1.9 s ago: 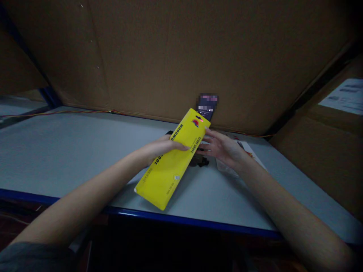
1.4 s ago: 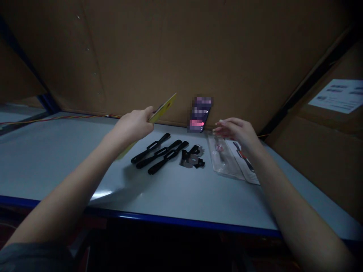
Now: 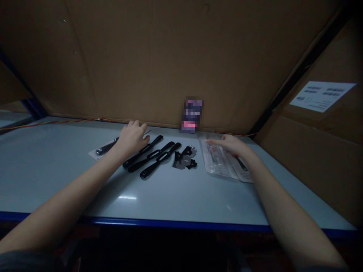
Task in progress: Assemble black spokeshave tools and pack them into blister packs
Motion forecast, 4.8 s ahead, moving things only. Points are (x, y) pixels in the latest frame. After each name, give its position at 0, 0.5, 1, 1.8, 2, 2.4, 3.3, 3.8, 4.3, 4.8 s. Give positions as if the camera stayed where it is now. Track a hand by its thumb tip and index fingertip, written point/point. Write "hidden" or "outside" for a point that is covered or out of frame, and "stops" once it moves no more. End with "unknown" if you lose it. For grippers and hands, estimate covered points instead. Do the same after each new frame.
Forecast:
clear plastic blister shell: (216, 155) (186, 128) (151, 141) (129, 146) (127, 150) stops
black spokeshave body: (162, 159) (162, 159) (162, 159) (162, 159) (162, 159) (163, 159) (167, 155) (179, 149) (162, 155) (164, 157)
left hand: (149, 136)/(146, 130) (191, 133)/(190, 131) (162, 136)/(163, 133) (144, 142)/(138, 132) (151, 139)/(148, 132) (170, 161)/(161, 154) (170, 152)/(169, 150) (190, 159)/(184, 144) (169, 145)/(174, 146) (169, 149)/(170, 148)
right hand: (207, 140)/(219, 145) (179, 146)/(187, 137) (191, 138)/(192, 139) (189, 150)/(189, 150) (189, 153)/(193, 152) (189, 150)/(191, 147) (182, 143)/(184, 154) (183, 141)/(183, 150) (186, 162)/(195, 161) (185, 165)/(195, 162)

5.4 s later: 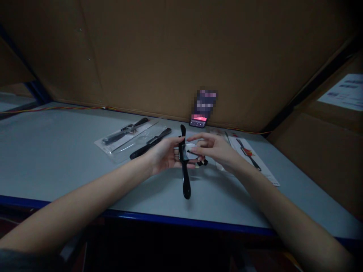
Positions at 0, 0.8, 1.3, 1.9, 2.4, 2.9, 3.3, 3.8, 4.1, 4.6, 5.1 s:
black spokeshave body: (184, 155) (177, 152) (180, 156) (182, 159) (186, 162) (188, 165) (180, 156) (180, 157) (180, 157) (182, 160) (182, 160)
flat steel blade: (191, 151) (180, 149) (182, 154) (186, 156) hidden hidden hidden hidden hidden hidden hidden
black cap iron: (202, 162) (202, 162) (204, 159) (198, 146) (192, 158) (188, 163) (180, 155) (180, 155) (181, 156) (182, 159) (182, 158)
small silver thumb screw: hidden hidden hidden hidden hidden hidden hidden (206, 147) (204, 143) (185, 154) (184, 155)
left hand: (187, 140)/(194, 144) (186, 150)/(185, 142) (186, 146)/(189, 149) (190, 160)/(193, 151) (189, 149)/(199, 156) (194, 154)/(202, 162) (186, 153)/(188, 148) (186, 149)/(189, 150) (185, 148)/(189, 150) (186, 148)/(194, 155) (185, 148)/(194, 154)
right hand: (190, 150)/(188, 143) (201, 154)/(205, 149) (201, 162)/(209, 160) (197, 146)/(195, 144) (190, 160)/(190, 156) (185, 160)/(186, 141) (211, 139)/(212, 139) (207, 149)/(210, 147) (202, 144)/(206, 144) (189, 155)/(186, 159) (187, 156)/(187, 160)

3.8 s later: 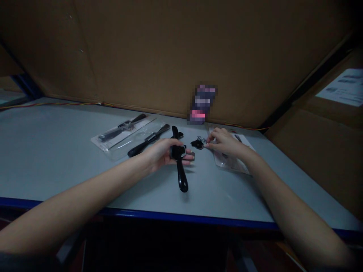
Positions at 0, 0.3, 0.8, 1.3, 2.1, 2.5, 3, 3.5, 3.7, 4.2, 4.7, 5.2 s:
small silver thumb screw: (205, 144) (202, 139) (184, 151) (183, 152) (183, 152) (182, 152) (181, 154) (183, 151) stops
left hand: (185, 145)/(188, 146) (184, 144)/(188, 146) (184, 145)/(193, 151) (184, 145)/(192, 150) (183, 145)/(191, 150) (184, 147)/(194, 151) (183, 144)/(190, 148) (183, 144)/(193, 148) (183, 143)/(191, 149) (183, 143)/(188, 148) stops
right hand: (206, 145)/(208, 144) (201, 140)/(205, 140) (188, 151)/(185, 155) (185, 153)/(186, 157) (186, 153)/(186, 156) (184, 153)/(183, 154) (184, 155)/(183, 155) (185, 151)/(182, 151) (191, 153)/(183, 151) (193, 153)/(187, 159) (195, 151)/(186, 153) (194, 151)/(181, 153)

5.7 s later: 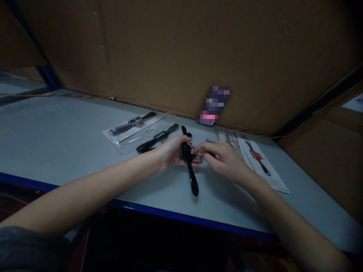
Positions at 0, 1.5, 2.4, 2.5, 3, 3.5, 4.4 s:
black spokeshave body: (188, 154) (188, 155) (189, 156) (189, 155) (196, 152) (191, 144) (195, 156)
black cap iron: (189, 153) (189, 154) (190, 154) (190, 154) hidden hidden (200, 158)
left hand: (193, 141)/(197, 146) (195, 142)/(198, 147) (195, 142)/(201, 148) (195, 142)/(200, 149) (205, 144)/(206, 143) (197, 136)/(208, 133) (211, 144)/(207, 151)
right hand: (203, 154)/(193, 156) (204, 155)/(193, 159) (197, 156)/(195, 153) (196, 155)/(199, 157) (201, 146)/(204, 159) (220, 126)/(209, 127) (221, 130)/(218, 123)

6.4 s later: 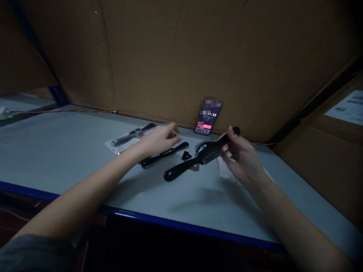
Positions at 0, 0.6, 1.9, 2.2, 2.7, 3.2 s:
clear plastic blister shell: (145, 143) (164, 130) (172, 147) (172, 142) (173, 149) (173, 156)
black spokeshave body: (204, 154) (197, 152) (175, 145) (174, 141) (176, 148) (178, 155)
yellow and white backing card: (263, 172) (263, 172) (263, 172) (263, 172) (261, 172) (269, 149)
left hand: (185, 140)/(180, 137) (169, 133)/(169, 127) (180, 139)/(176, 131) (177, 135)/(175, 128) (182, 143)/(178, 132) (185, 150)/(183, 138)
right hand: (228, 128)/(227, 142) (220, 132)/(220, 142) (213, 152)/(213, 148) (220, 150)/(230, 147) (246, 156)/(258, 155) (264, 143)/(265, 142)

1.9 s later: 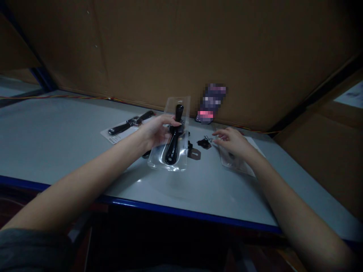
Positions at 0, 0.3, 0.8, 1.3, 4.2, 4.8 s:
clear plastic blister shell: (172, 134) (172, 130) (174, 137) (174, 144) (177, 171) (176, 169)
black spokeshave body: (175, 133) (174, 128) (176, 137) (178, 143) (181, 168) (181, 166)
yellow and white backing card: (253, 151) (253, 151) (266, 159) (279, 135) (274, 118) (245, 127)
left hand: (180, 127)/(177, 118) (178, 122)/(176, 115) (183, 131)/(179, 119) (187, 138)/(184, 125) (186, 172)/(200, 156) (193, 167)/(203, 148)
right hand: (214, 140)/(213, 136) (221, 139)/(231, 135) (247, 144)/(259, 143) (267, 130)/(268, 129) (275, 110)/(290, 106) (245, 116)/(250, 114)

